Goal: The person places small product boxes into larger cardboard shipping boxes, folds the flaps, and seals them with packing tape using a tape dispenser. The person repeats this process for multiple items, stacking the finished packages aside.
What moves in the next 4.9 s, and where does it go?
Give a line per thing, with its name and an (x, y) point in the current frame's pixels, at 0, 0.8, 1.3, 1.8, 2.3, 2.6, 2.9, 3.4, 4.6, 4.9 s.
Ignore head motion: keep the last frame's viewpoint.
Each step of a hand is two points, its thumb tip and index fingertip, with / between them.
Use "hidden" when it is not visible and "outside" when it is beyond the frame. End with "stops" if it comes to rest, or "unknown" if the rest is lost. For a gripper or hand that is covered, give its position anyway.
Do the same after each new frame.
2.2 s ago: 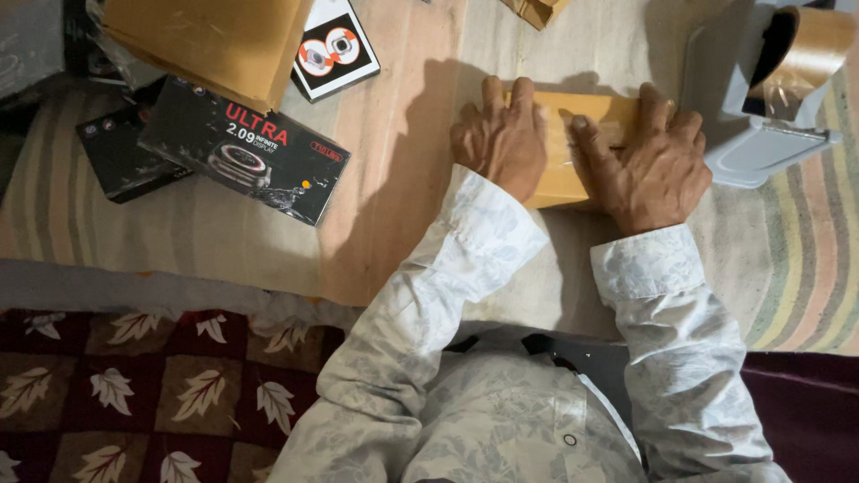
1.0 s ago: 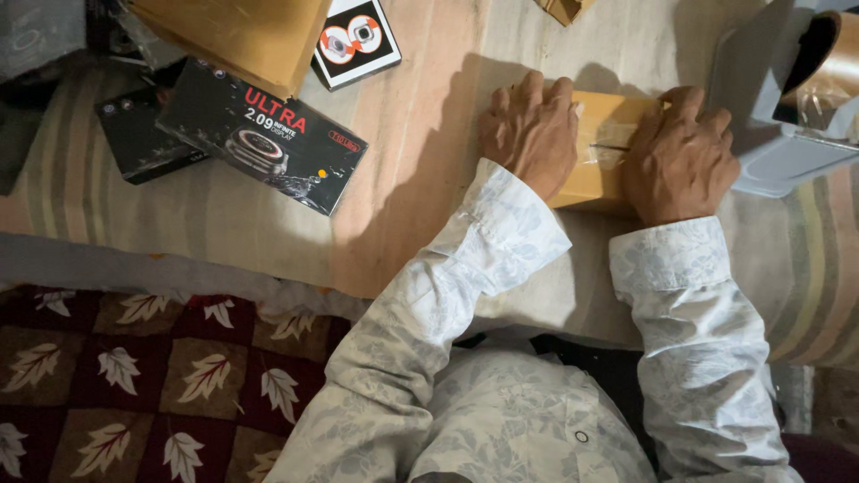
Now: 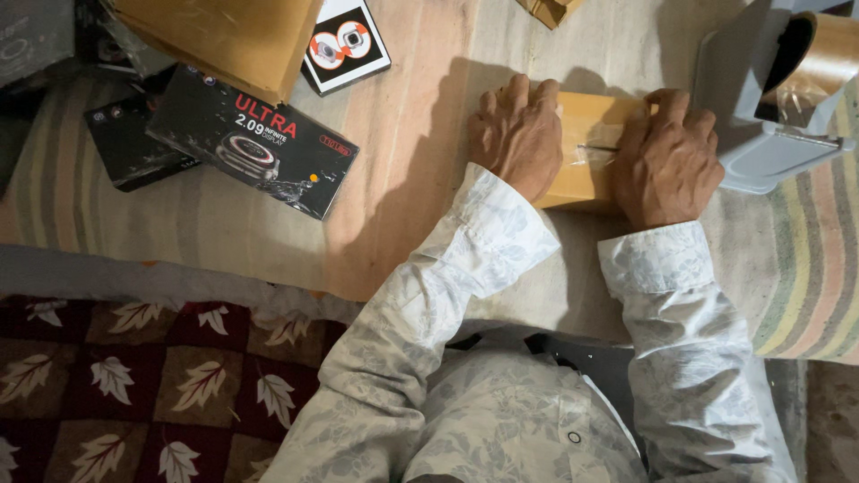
taped brown cardboard box: (591, 150) (592, 150) (593, 151) (591, 148) (604, 178) (591, 178) (735, 165) outside stops
open brown cardboard box: (219, 30) (219, 30) (219, 30) (219, 30) (219, 30) (219, 30) (219, 30) (219, 30) outside outside
left hand: (558, 117)/(546, 95) (571, 118)/(551, 92) (571, 113)/(552, 90) (563, 112)/(549, 90) (570, 141)/(566, 94) (502, 156)/(497, 96) (492, 136)/(503, 135) (488, 126)/(477, 103) (407, 47)/outside (454, 50)/(400, 4)
right hand: (640, 108)/(655, 104) (614, 112)/(656, 99) (626, 114)/(657, 100) (620, 115)/(664, 96) (665, 199)/(667, 163) (672, 224)/(646, 213) (839, 235)/(782, 212) (644, 236)/(615, 226) (617, 243)/(601, 234) (623, 242)/(608, 233)

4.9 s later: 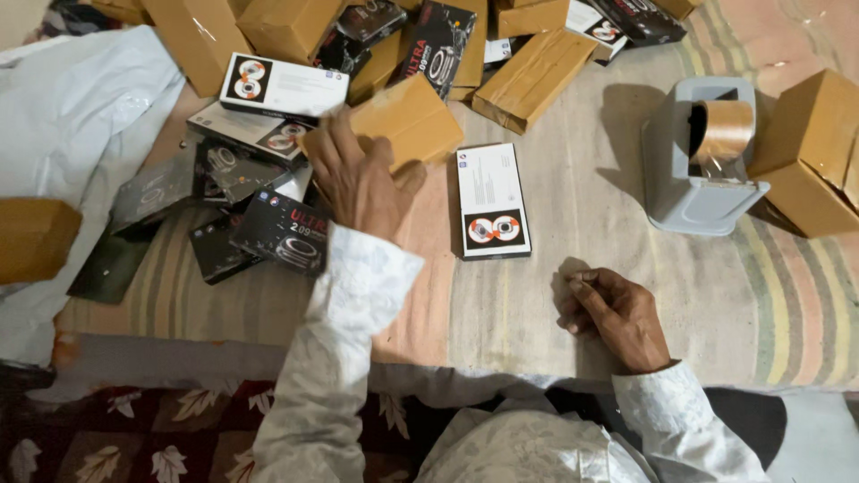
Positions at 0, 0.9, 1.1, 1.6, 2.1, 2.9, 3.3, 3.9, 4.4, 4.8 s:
open brown cardboard box: (385, 134) (391, 142) (449, 188) (512, 232) (473, 234) (579, 310) (581, 284) (587, 283) (592, 284) (589, 277)
black and white smartwatch box: (491, 200) (569, 188) (622, 214) (635, 224) (617, 217) (591, 263) (578, 270) (580, 275) (583, 277) (580, 267)
left hand: (421, 171)/(383, 152) (403, 184)/(369, 125) (494, 265)/(486, 224) (518, 293)/(514, 277) (446, 307)/(437, 269) (505, 308)/(490, 271) (514, 308)/(492, 264) (514, 307)/(500, 258) stops
right hand: (580, 285)/(572, 282) (527, 242)/(570, 195) (603, 275)/(628, 227) (625, 292)/(647, 253) (640, 272)/(657, 233) (662, 239)/(661, 218) (624, 263)/(668, 209) (666, 249)/(677, 245) (629, 254)/(668, 257) (615, 290)/(674, 212)

